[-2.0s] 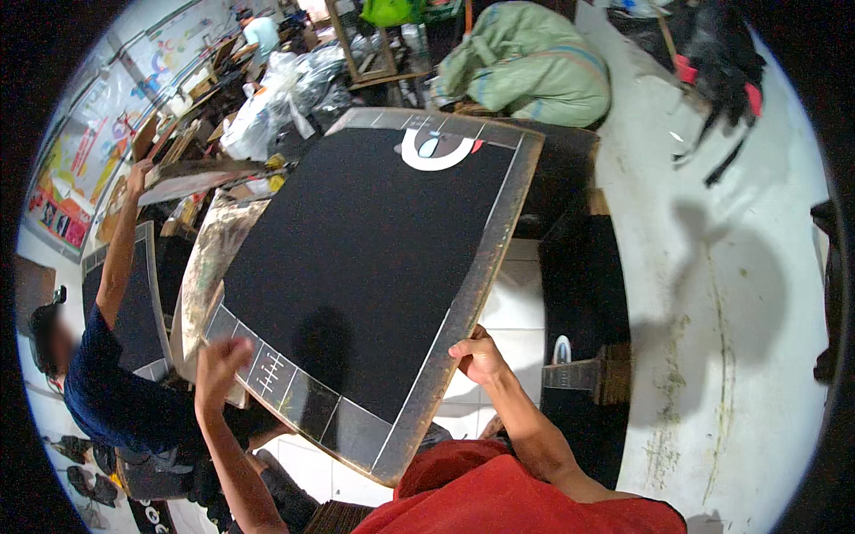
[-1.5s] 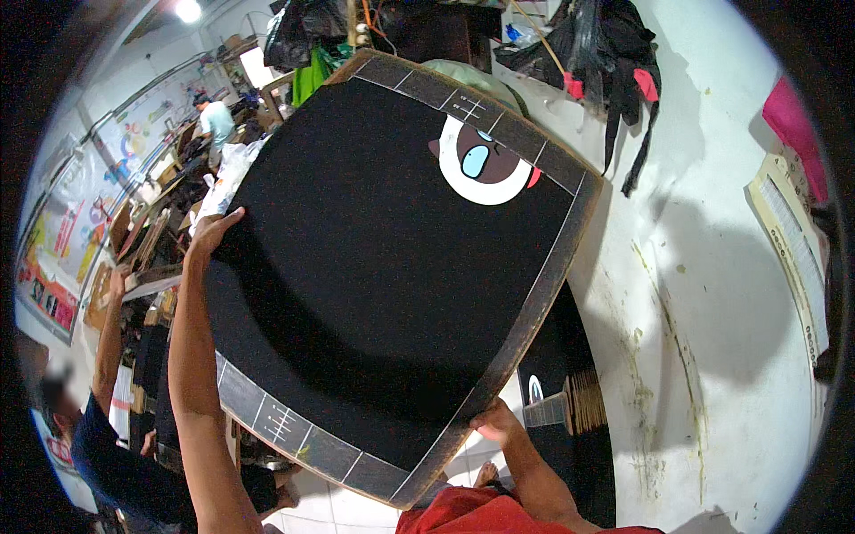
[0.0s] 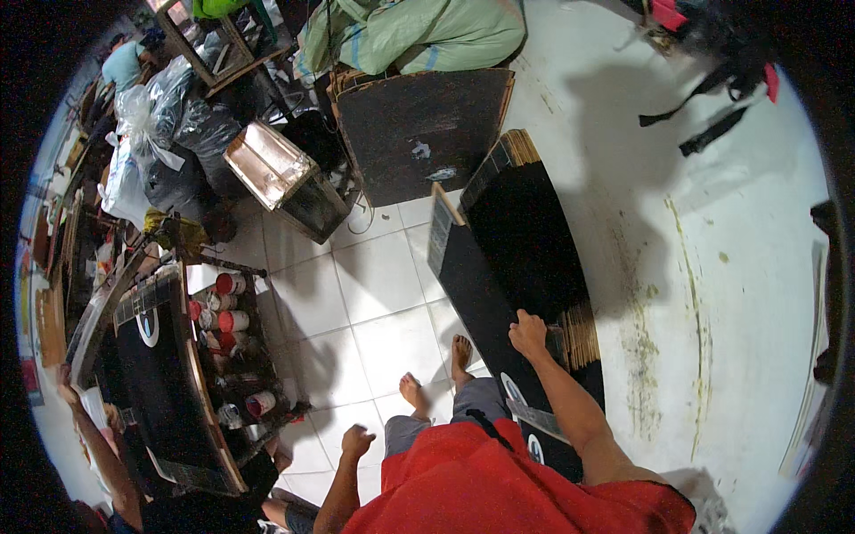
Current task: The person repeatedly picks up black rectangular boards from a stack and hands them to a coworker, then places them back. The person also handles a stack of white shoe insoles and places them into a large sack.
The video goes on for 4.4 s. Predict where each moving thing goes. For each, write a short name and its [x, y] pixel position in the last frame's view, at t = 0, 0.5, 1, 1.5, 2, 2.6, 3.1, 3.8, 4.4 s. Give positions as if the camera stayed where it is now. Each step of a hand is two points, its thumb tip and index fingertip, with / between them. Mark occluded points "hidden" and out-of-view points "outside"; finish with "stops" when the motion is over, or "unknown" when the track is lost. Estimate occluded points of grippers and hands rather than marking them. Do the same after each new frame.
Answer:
black board with cartoon print: [492, 320] [507, 285] [505, 254] [505, 252] [506, 251] [517, 258] stops
black board with cartoon print: [167, 387] [167, 387] [167, 387] [167, 387] [167, 387] [167, 387] [167, 387] [156, 428] [147, 423]
left hand: [375, 436]/[365, 430] [406, 419]/[401, 420] [402, 442]/[399, 445] [400, 432]/[396, 436] [390, 427]/[388, 429] [344, 429]/[346, 429] [377, 452]/[377, 451] [236, 487]/[239, 487] [237, 497]/[240, 500]
right hand: [515, 326]/[520, 320] [530, 278]/[538, 271] [527, 255]/[535, 250] [529, 253]/[536, 251] [531, 260]/[541, 253] [504, 444]/[511, 445] [502, 374]/[505, 369] [388, 400]/[392, 395] [191, 400]/[191, 396]

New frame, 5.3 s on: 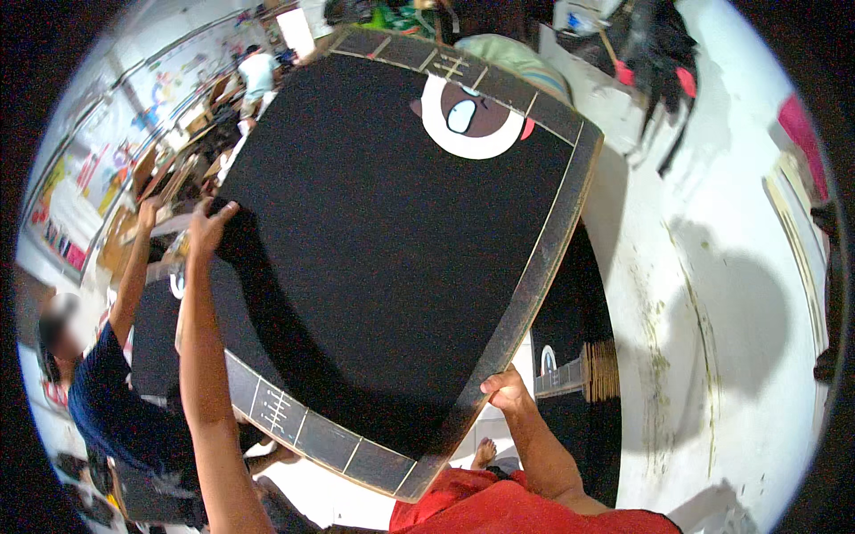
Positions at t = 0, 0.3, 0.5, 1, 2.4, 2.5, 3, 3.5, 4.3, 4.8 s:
black board with cartoon print: [394, 254] [406, 241] [420, 275] [450, 397] [561, 451] stops
left hand: [232, 206]/[215, 202] [231, 163]/[226, 176] [279, 210]/[266, 210] [441, 400]/[437, 389] [375, 490]/[367, 483] [376, 490]/[367, 484] [376, 490]/[368, 483] [379, 491]/[371, 486] [387, 409]/[382, 409] [382, 415]/[377, 414]
right hand: [483, 385]/[472, 352] [464, 414]/[460, 389] [431, 442]/[430, 433] [452, 413]/[456, 399] [558, 477]/[562, 474] [563, 475]/[566, 474] [569, 474]/[572, 472] [568, 480]/[569, 482] stops

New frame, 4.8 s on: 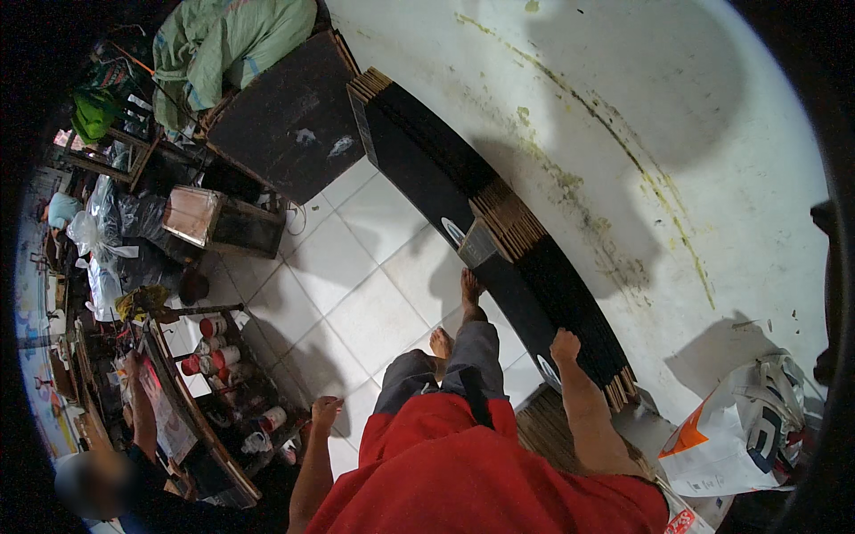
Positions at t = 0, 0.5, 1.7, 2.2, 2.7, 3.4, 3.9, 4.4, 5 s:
black board with cartoon print: [524, 310] [527, 313] [506, 283] stops
black board with cartoon print: [203, 461] [203, 461] [203, 461] [203, 461] [180, 442] [189, 412] [187, 311] [177, 277] [228, 301]
left hand: [340, 401]/[338, 402] [355, 398]/[354, 401] [411, 434]/[413, 432] [305, 468]/[307, 467] [252, 509]/[254, 509] [220, 514]/[231, 519] [92, 382]/[92, 388] [86, 333]/[86, 351] [233, 298]/[215, 289]
right hand: [557, 339]/[562, 337] [557, 347]/[565, 342] [480, 308]/[483, 303] [421, 339]/[428, 335] [217, 427]/[223, 418] [217, 405]/[212, 393] [311, 364]/[288, 340] [352, 368]/[346, 364] [271, 295]/[272, 285]

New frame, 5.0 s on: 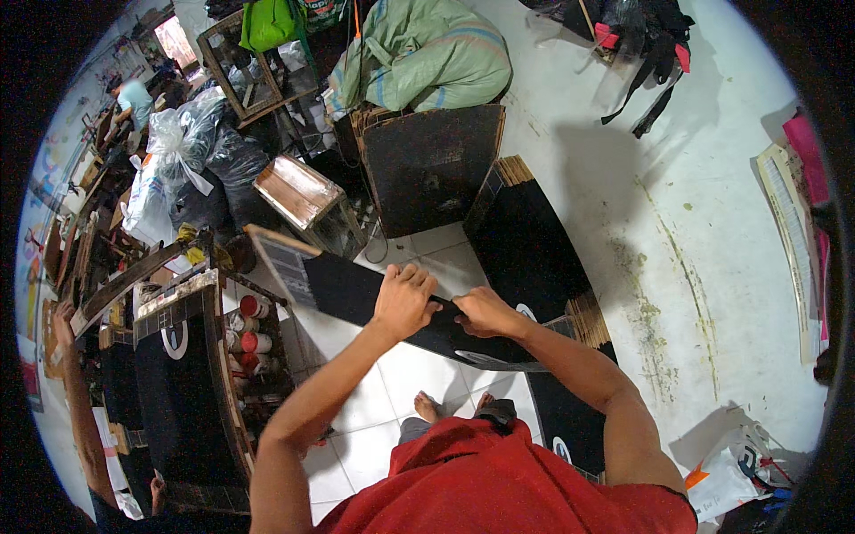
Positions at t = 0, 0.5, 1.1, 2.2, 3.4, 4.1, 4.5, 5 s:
black board with cartoon print: [401, 304] [497, 313] [515, 278] [512, 254] [520, 261] stops
left hand: [441, 308]/[425, 291] [402, 426]/[390, 418] [425, 394]/[424, 398] [422, 403]/[420, 408] [397, 403]/[397, 405] [412, 452]/[412, 452] [382, 476]/[382, 472] [256, 499]/[258, 498]
right hand: [460, 319]/[464, 310] [510, 302]/[511, 297] [538, 282]/[541, 274] [530, 256]/[535, 254] [529, 377]/[537, 372] [528, 378]/[532, 376] [543, 405]/[547, 408] [407, 384]/[410, 381]

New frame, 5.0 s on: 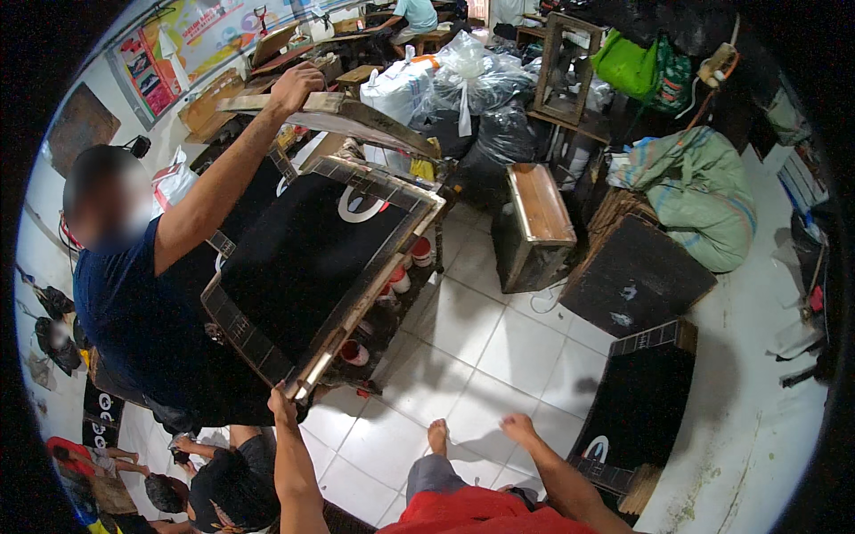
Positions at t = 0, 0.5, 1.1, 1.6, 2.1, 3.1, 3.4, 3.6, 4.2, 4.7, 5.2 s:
black board with cartoon print: [314, 260] [314, 252] [488, 404] [590, 376] [598, 413] outside outside stops
left hand: [280, 385]/[282, 386] [278, 390]/[275, 398] [344, 367]/[323, 361] [564, 209]/[519, 194] [652, 470]/[643, 444] [463, 507]/[468, 497] [394, 527]/[389, 517] [411, 528]/[406, 518] [420, 526]/[413, 520] stops
right hand: [501, 425]/[504, 424] [354, 285]/[352, 283] [553, 475]/[557, 464] outside/[618, 531] [492, 531]/[494, 520] [559, 527]/[561, 523] outside outside outside outside outside

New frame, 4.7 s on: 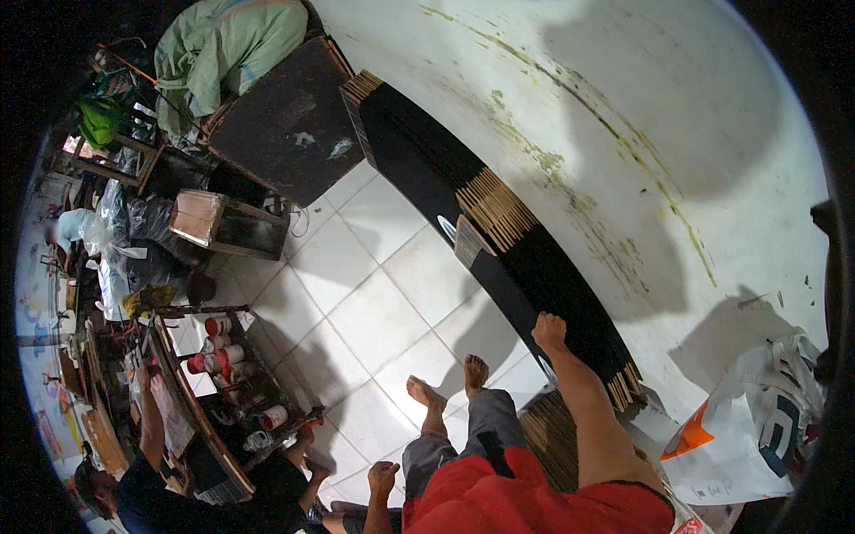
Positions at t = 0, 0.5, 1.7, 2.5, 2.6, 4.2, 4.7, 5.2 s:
black board with cartoon print: [521, 307] [520, 315] [509, 342] stops
black board with cartoon print: [211, 461] [211, 461] [211, 461] [187, 424] [184, 426] [147, 273] [130, 289] [193, 279]
left hand: [398, 466]/[392, 466] [398, 463]/[393, 463] [351, 438]/[354, 436] [258, 493]/[264, 491] [256, 499]/[259, 498] [56, 325]/[62, 322] [157, 295]/[137, 309] [249, 255]/[225, 232]
right hand: [542, 322]/[543, 323] [543, 323]/[548, 320] [448, 346]/[456, 342] [268, 371]/[274, 365] [237, 393]/[242, 386] [338, 381]/[311, 346] [281, 314]/[253, 290] [306, 258]/[310, 245]

